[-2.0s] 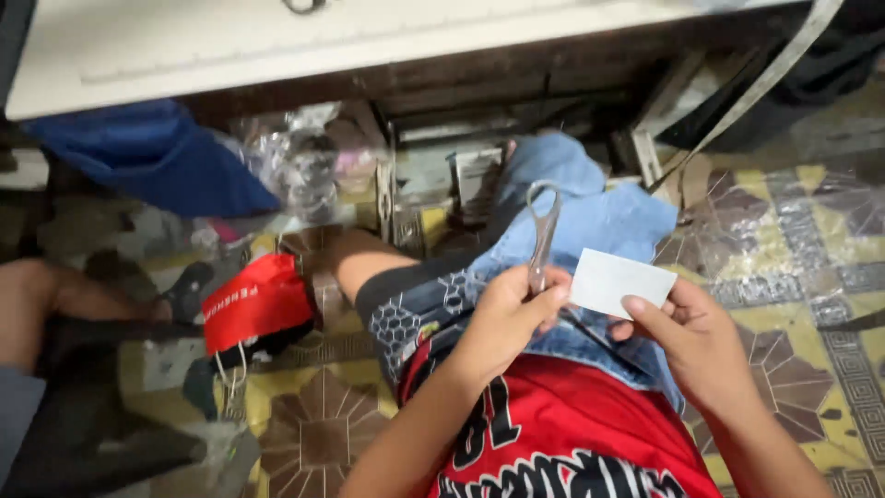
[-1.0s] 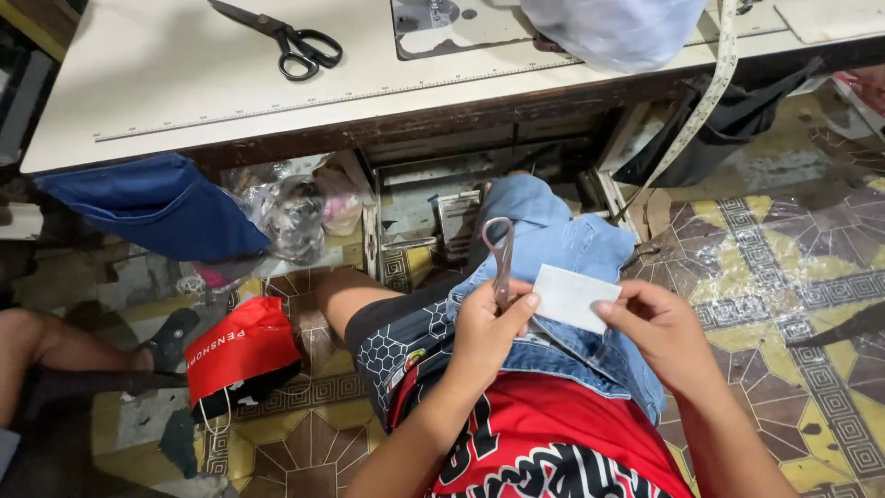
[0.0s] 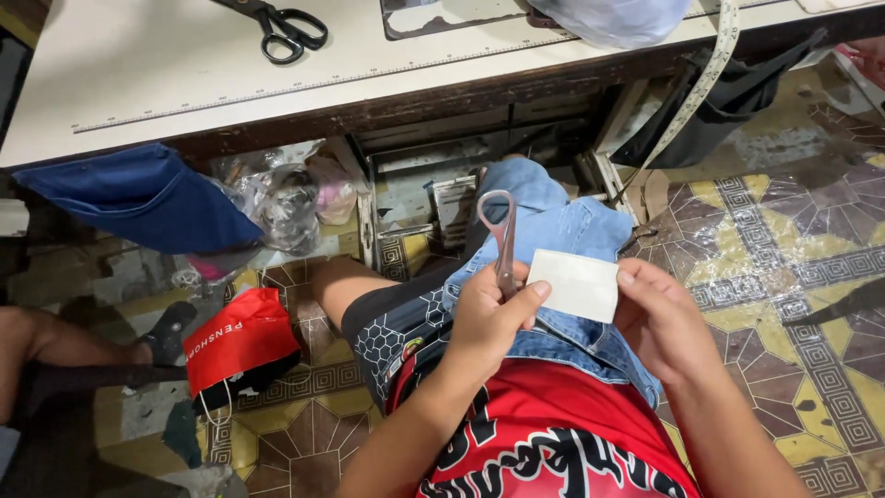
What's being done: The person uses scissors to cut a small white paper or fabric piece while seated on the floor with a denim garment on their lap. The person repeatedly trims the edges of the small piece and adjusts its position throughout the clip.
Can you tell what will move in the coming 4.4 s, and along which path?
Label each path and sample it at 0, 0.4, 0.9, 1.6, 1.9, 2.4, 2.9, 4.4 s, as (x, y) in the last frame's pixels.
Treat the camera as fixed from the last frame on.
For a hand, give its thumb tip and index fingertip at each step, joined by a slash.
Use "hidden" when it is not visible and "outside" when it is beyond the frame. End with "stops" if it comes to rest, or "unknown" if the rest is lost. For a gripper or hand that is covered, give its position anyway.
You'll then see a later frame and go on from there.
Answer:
small white rectangular label: (574, 285) (553, 304) (546, 307) (535, 292) (534, 286) (525, 284) stops
small metal scissors: (503, 249) (514, 249) (512, 259) (493, 259) (491, 265) (471, 255) (470, 258) (459, 259)
left hand: (548, 284)/(533, 287) (557, 285)/(554, 274) (545, 293)/(548, 289) (532, 282)/(535, 272) (532, 277)/(527, 269) (521, 273)/(517, 266) (517, 273)/(515, 264) (513, 271)/(511, 267)
right hand: (623, 277)/(607, 278) (611, 286)/(601, 289) (592, 286)/(585, 306) (579, 288)/(569, 291) (569, 291)/(579, 274) (617, 281)/(602, 317) (583, 278)/(564, 281) (558, 298)/(548, 292)

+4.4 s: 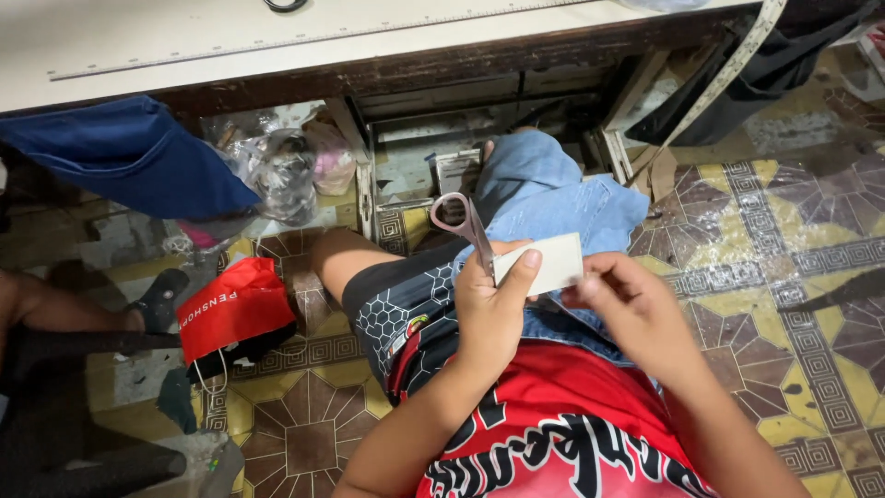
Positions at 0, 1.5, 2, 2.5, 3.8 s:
small white rectangular label: (541, 264) (543, 280) (501, 257) (549, 281) (547, 278)
small metal scissors: (476, 237) (501, 233) (444, 216) (506, 246) (510, 253)
left hand: (535, 252)/(531, 247) (549, 257)/(538, 266) (493, 236)/(486, 240) (556, 266)/(540, 266) (553, 260)/(537, 261)
right hand: (580, 282)/(569, 275) (592, 254)/(587, 228) (592, 285)/(587, 286) (577, 292)/(590, 267) (581, 281)/(586, 286)

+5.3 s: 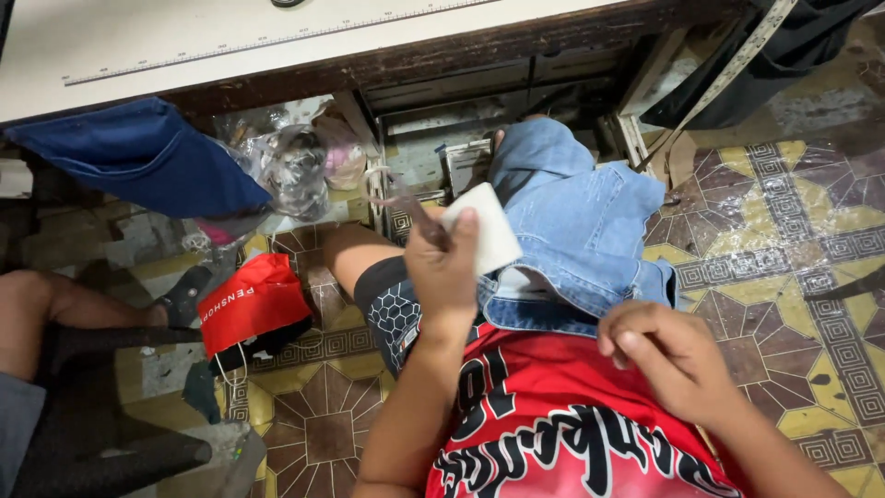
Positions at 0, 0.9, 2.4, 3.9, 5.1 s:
small white rectangular label: (483, 230) (547, 265) (574, 282) (562, 269) (566, 284)
small metal scissors: (416, 214) (497, 244) (525, 243) (498, 235) (542, 254)
left hand: (472, 220)/(463, 224) (548, 248)/(537, 256) (579, 272)/(574, 250) (555, 255)/(546, 236) (568, 274)/(561, 260)
right hand: (616, 334)/(608, 353) (578, 276)/(573, 280) (649, 233)/(626, 237) (619, 273)/(623, 264) (624, 265)/(617, 263)

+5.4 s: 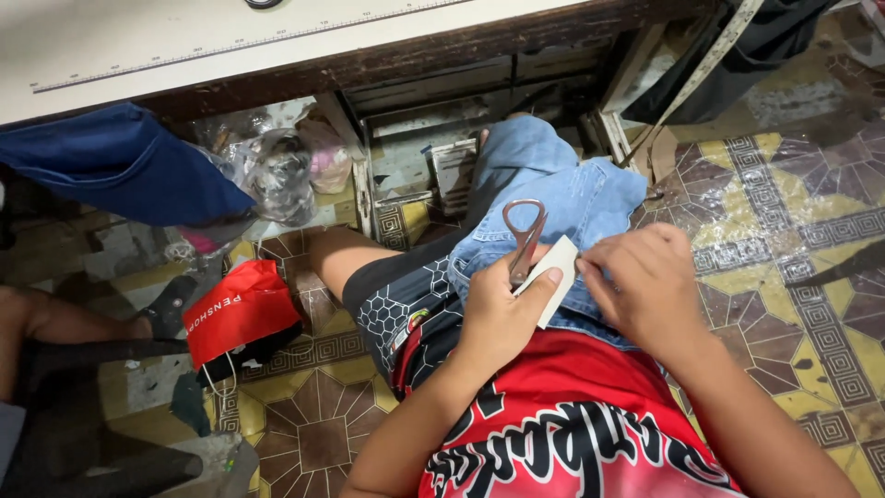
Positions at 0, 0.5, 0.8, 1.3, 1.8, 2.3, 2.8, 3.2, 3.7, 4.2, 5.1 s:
small white rectangular label: (550, 279) (529, 261) (540, 264) (545, 268) (553, 274) (551, 294) (568, 288) (519, 272) (528, 275) (541, 285) (566, 294)
small metal scissors: (527, 245) (472, 230) (487, 234) (502, 247) (511, 241) (514, 248) (549, 271) (461, 233) (471, 236) (488, 242) (540, 276)
left hand: (558, 270)/(553, 252) (522, 254)/(527, 241) (536, 254)/(534, 240) (543, 257)/(540, 240) (551, 284)/(549, 269) (563, 275)/(553, 272) (573, 271)/(574, 266) (515, 246)/(513, 255) (523, 253)/(524, 259) (544, 264)/(536, 264) (568, 286)/(571, 274)
right hand: (581, 261)/(584, 257) (637, 275)/(639, 279) (584, 271)/(601, 267) (602, 247)/(604, 258) (590, 261)/(583, 264) (592, 266)/(585, 274) (583, 263)/(592, 273) (599, 283)/(605, 301) (640, 273)/(641, 275) (653, 240)/(645, 273) (589, 295)/(596, 312)

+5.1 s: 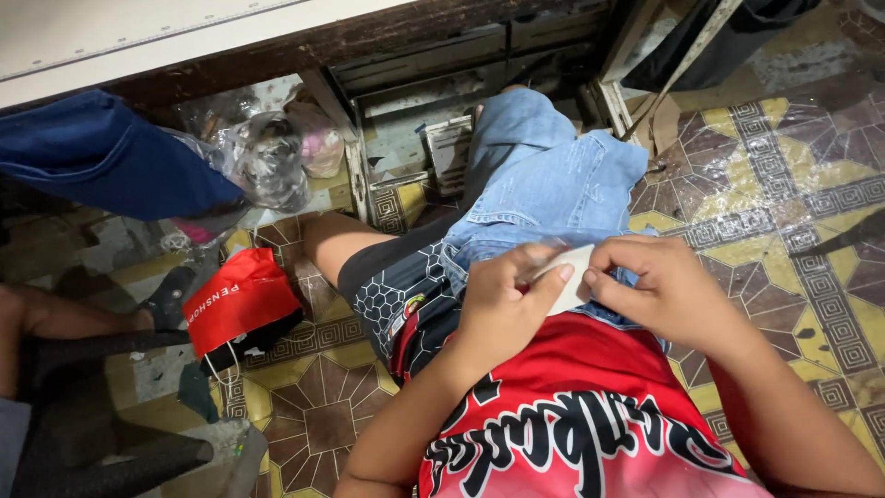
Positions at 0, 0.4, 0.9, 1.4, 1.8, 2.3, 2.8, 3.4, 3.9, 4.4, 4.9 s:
small white rectangular label: (564, 278) (556, 271) (562, 270) (511, 244) (542, 249) (538, 240) (530, 237) (508, 230) (531, 243) (522, 238) (539, 226)
small metal scissors: (536, 260) (524, 252) (537, 266) (452, 231) (502, 246) (477, 222) (474, 223) (445, 218) (478, 229) (457, 221) (474, 216)
left hand: (566, 269)/(569, 257) (557, 257)/(550, 251) (560, 258)/(556, 247) (501, 230)/(497, 237) (546, 248)/(530, 240) (546, 238)/(526, 237) (540, 234)/(518, 233) (512, 225)/(499, 232) (541, 243)/(522, 244) (530, 233)/(513, 233) (533, 234)/(521, 225)
right hand: (588, 278)/(595, 295) (583, 272)/(591, 278) (583, 265)/(586, 266) (661, 266)/(669, 300) (572, 249)/(577, 250) (600, 222)/(576, 232) (586, 218)/(571, 220) (650, 225)/(639, 242) (579, 215)/(574, 230) (564, 240)/(561, 249) (555, 247)/(569, 201)

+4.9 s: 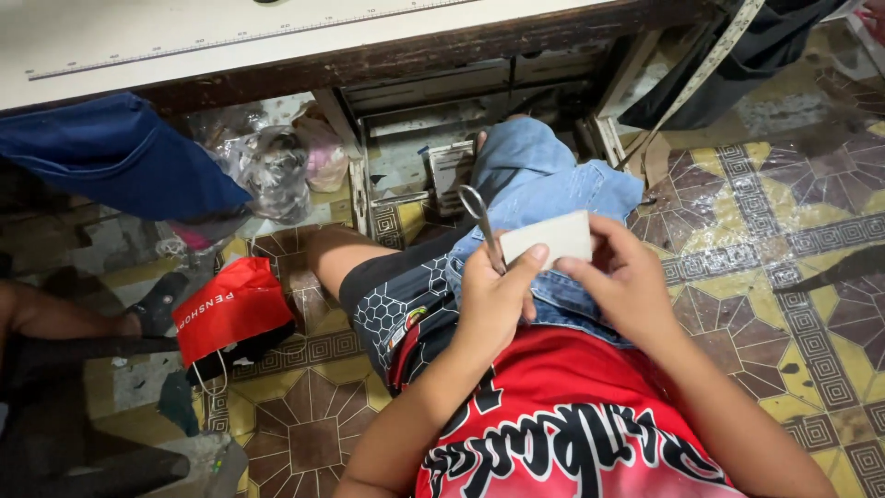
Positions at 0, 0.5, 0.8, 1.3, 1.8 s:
small white rectangular label: (546, 242) (528, 233) (528, 233) (538, 237) (703, 225)
small metal scissors: (485, 230) (467, 227) (469, 226) (483, 222) (513, 240)
left hand: (541, 249)/(529, 241) (524, 235)/(513, 232) (524, 234)/(514, 231) (534, 238)/(525, 235) (559, 257)/(570, 267)
right hand: (561, 263)/(575, 220) (590, 245)/(576, 236) (588, 253)/(574, 231) (565, 258)/(565, 245) (731, 242)/(739, 257)

